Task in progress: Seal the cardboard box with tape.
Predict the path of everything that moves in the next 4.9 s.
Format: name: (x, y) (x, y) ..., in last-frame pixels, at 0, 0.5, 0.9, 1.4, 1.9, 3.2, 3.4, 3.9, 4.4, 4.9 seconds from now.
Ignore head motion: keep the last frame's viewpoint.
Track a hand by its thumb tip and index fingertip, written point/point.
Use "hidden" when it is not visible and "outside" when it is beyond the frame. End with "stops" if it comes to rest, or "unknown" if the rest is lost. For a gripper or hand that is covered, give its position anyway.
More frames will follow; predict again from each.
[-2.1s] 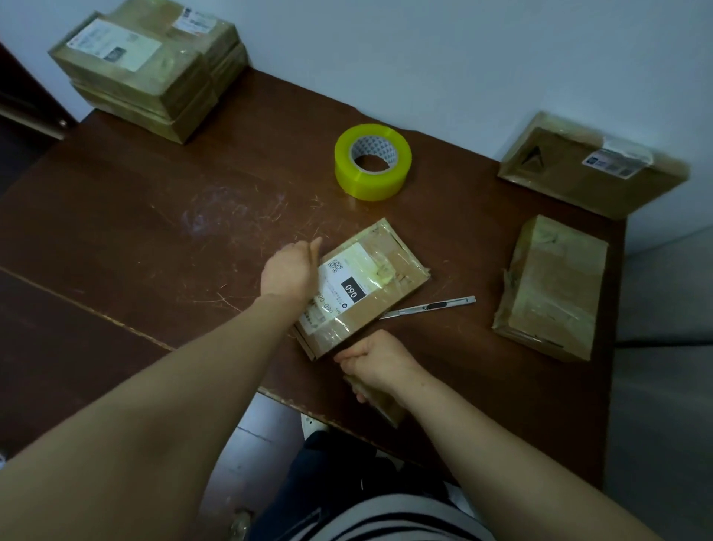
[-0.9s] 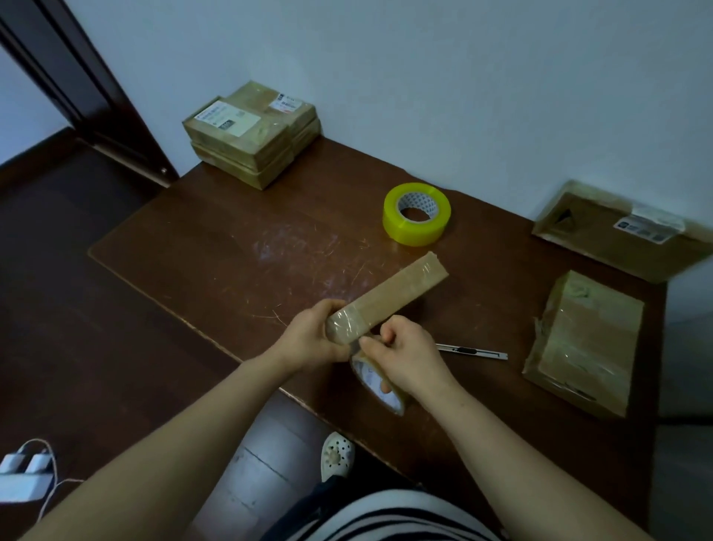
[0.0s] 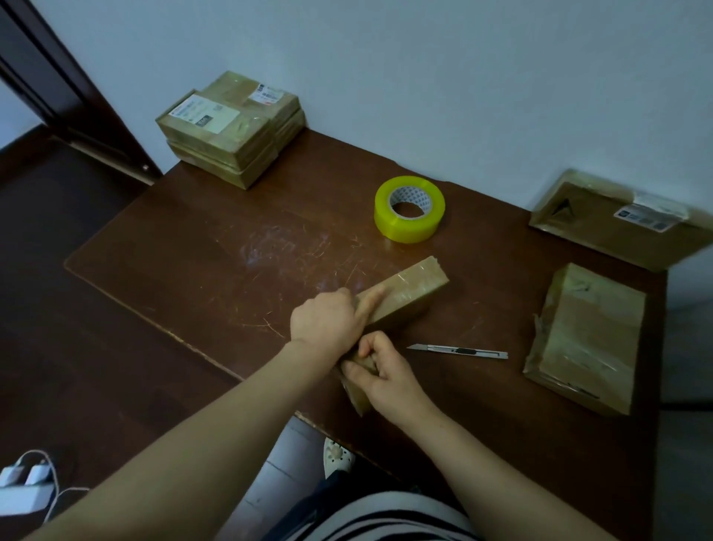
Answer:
cardboard box with white 090 label: (388, 299) (400, 295) (413, 340) (418, 339) (461, 323) (436, 310) (448, 316) (472, 318) stops
thin brown tape roll: (356, 388) (356, 365) (374, 402) (374, 402) (394, 330) (402, 347) (405, 342) (399, 338) stops
silver utility knife: (460, 351) (460, 351) (456, 350) (497, 299) (513, 303) (442, 245) (453, 234) (447, 309) (438, 311) (464, 380)
left hand: (384, 290)/(349, 308) (374, 261)/(359, 283) (373, 303)/(349, 288) (362, 287)/(351, 322) (402, 301)/(387, 303) (405, 304)/(403, 310) (403, 298)/(401, 304) (396, 292)/(398, 299) stops
right hand: (343, 366)/(359, 361) (345, 343)/(347, 327) (474, 363)/(467, 335) (467, 346)/(489, 283) (489, 335)/(512, 301) (450, 255)/(452, 253) (456, 241)/(461, 225) (448, 307)/(442, 298) (457, 316)/(455, 313) (471, 386)/(471, 381)

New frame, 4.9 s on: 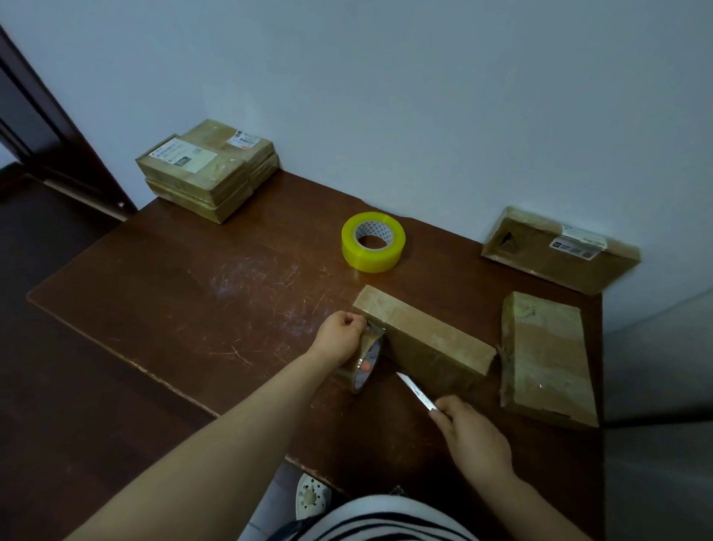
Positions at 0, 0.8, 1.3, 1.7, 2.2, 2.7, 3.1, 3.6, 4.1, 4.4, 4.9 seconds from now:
cardboard box with white 090 label: (423, 337) (453, 340) (451, 335) (450, 335) (448, 345) (403, 332) (428, 406) stops
thin brown tape roll: (363, 359) (353, 360) (341, 366) (339, 364) (335, 357) (346, 353) (363, 322) (377, 322) (370, 322) (376, 331) (362, 336)
silver utility knife: (423, 398) (445, 418) stops
left hand: (360, 313)/(364, 323) (356, 321)/(356, 327) (340, 326)/(344, 335) (334, 323)/(341, 329) (332, 312)/(335, 322) (338, 318)/(341, 321) (349, 286)/(363, 286) (382, 303)/(373, 284) (377, 295)/(366, 261) (371, 276)/(374, 279) (356, 281)/(359, 289)
right hand: (430, 403)/(431, 400) (367, 318)/(385, 275) (365, 319)/(388, 289) (368, 323)/(388, 273) (367, 322)/(387, 274) (379, 353)/(403, 278) (370, 293)/(385, 283) (392, 283)/(388, 284) (390, 277)/(386, 271) (391, 278)/(388, 271) (373, 285)/(361, 269)

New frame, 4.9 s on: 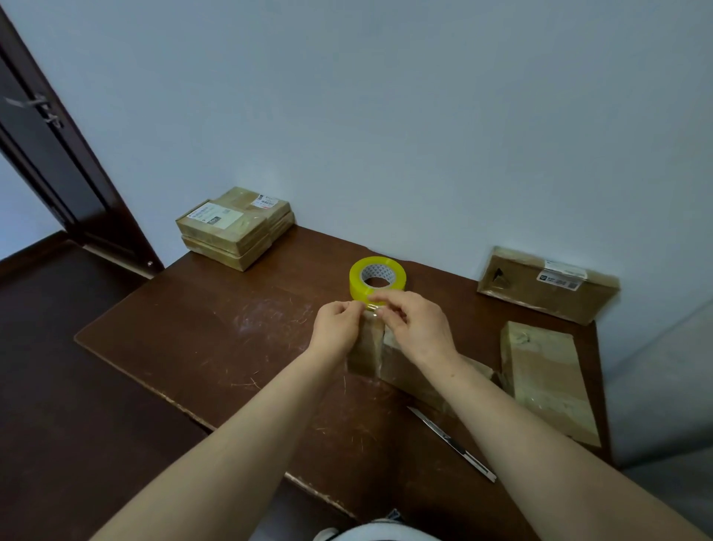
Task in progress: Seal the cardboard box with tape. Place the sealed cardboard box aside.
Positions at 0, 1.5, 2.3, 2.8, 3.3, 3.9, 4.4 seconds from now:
cardboard box with white 090 label: (410, 370) (410, 370) (412, 347) (393, 360) (415, 318) (423, 305) (423, 309)
thin brown tape roll: (365, 346) (352, 412) (359, 414) stops
left hand: (361, 306)/(364, 313) (353, 373)/(346, 386) (362, 345)/(343, 335) (336, 255)/(338, 279) (367, 279)/(355, 293) (377, 291)/(352, 303) (352, 284)/(353, 313)
right hand: (375, 308)/(364, 295) (361, 379)/(363, 350) (431, 348)/(444, 315) (389, 337)/(396, 313) (412, 351)/(431, 309) (447, 323)/(455, 305) (436, 333)/(458, 307)

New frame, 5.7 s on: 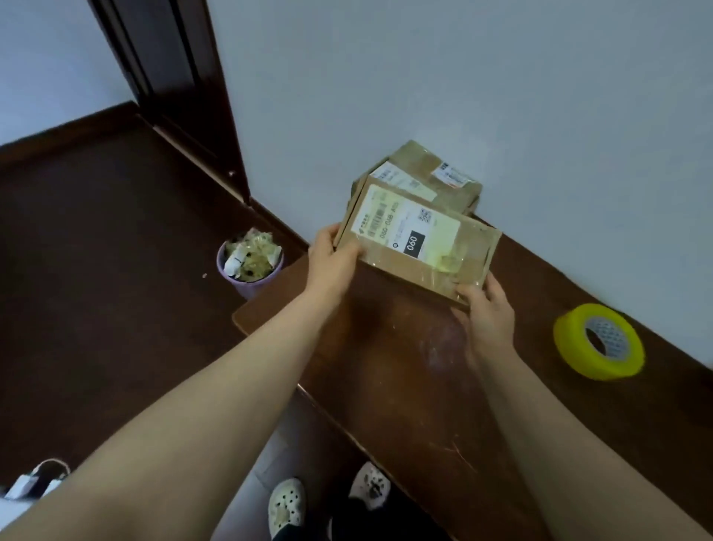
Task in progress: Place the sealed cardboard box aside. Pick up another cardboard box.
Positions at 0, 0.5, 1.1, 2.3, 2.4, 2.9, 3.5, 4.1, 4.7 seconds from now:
cardboard box with white 090 label: (419, 240) (468, 130) (449, 154) (476, 183) stops
left hand: (364, 249)/(350, 230) (402, 134)/(411, 125) (395, 135)/(400, 142) (705, 416)/(680, 378) outside/(712, 397) outside outside outside outside
right hand: (457, 286)/(479, 262) (490, 192)/(499, 162) (470, 184)/(471, 179) outside outside outside outside outside outside

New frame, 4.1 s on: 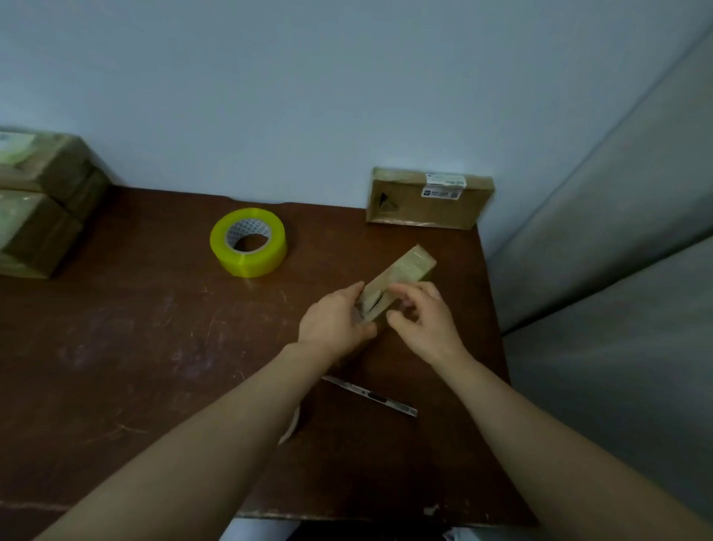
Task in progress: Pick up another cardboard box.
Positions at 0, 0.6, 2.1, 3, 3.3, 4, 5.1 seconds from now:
plain cardboard box with torn tape: (390, 288) (392, 298) (378, 308) (380, 304) (382, 306) (378, 307) (378, 314)
left hand: (378, 323)/(361, 274) (371, 335)/(348, 292) (369, 298)/(353, 285) (378, 289)/(369, 296) (385, 288)/(377, 299) (381, 296)/(369, 292) (280, 338)/(283, 330)
right hand: (387, 310)/(384, 281) (359, 308)/(373, 300) (375, 287)/(380, 274) (391, 271)/(385, 259) (390, 273)/(385, 261) (388, 273)/(386, 261) (394, 299)/(374, 282)

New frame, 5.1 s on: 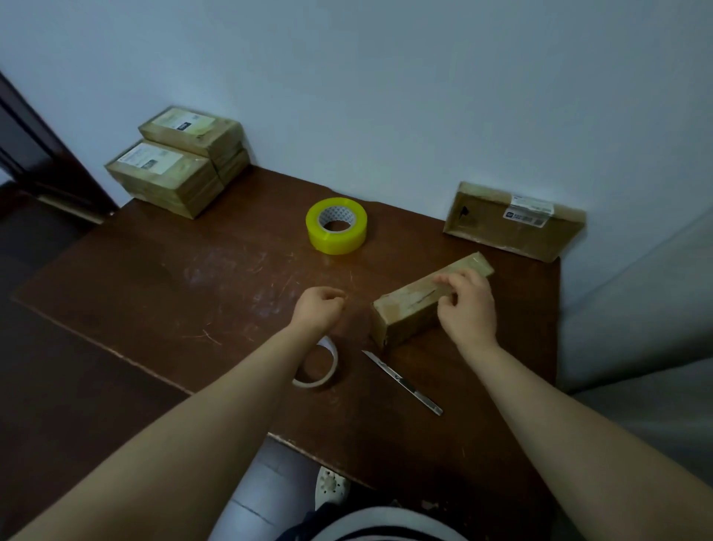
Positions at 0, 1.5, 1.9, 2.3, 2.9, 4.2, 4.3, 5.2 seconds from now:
plain cardboard box with torn tape: (427, 301) (476, 263) (468, 247) (446, 242) (452, 243) (449, 243) (457, 243) (413, 280)
left hand: (338, 301)/(342, 297) (401, 276)/(407, 242) (408, 275)/(405, 234) (381, 271)/(376, 240) (433, 252)/(431, 209) (385, 246)/(387, 243) (385, 257)/(393, 239) (346, 252)/(349, 280)
right hand: (447, 294)/(431, 275) (576, 249)/(528, 272) (546, 235)/(532, 232) (492, 270)/(499, 214) (463, 277)/(505, 201) (499, 265)/(522, 245) (502, 280)/(502, 257) (484, 268)/(469, 278)

